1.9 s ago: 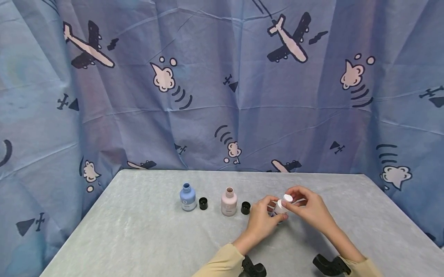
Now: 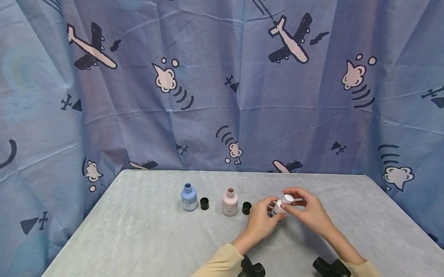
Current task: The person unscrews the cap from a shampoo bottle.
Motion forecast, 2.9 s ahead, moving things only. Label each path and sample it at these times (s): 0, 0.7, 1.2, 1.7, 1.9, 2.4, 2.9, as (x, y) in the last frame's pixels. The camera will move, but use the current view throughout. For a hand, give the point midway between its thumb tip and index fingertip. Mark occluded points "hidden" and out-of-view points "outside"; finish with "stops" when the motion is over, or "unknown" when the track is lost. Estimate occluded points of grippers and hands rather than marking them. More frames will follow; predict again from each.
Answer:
white bottle cap: (288, 199) (286, 199) (285, 198) (294, 196) (296, 196) (295, 203) (293, 210)
right hand: (289, 197) (290, 197) (288, 196) (297, 194) (299, 195) (299, 200) (297, 209)

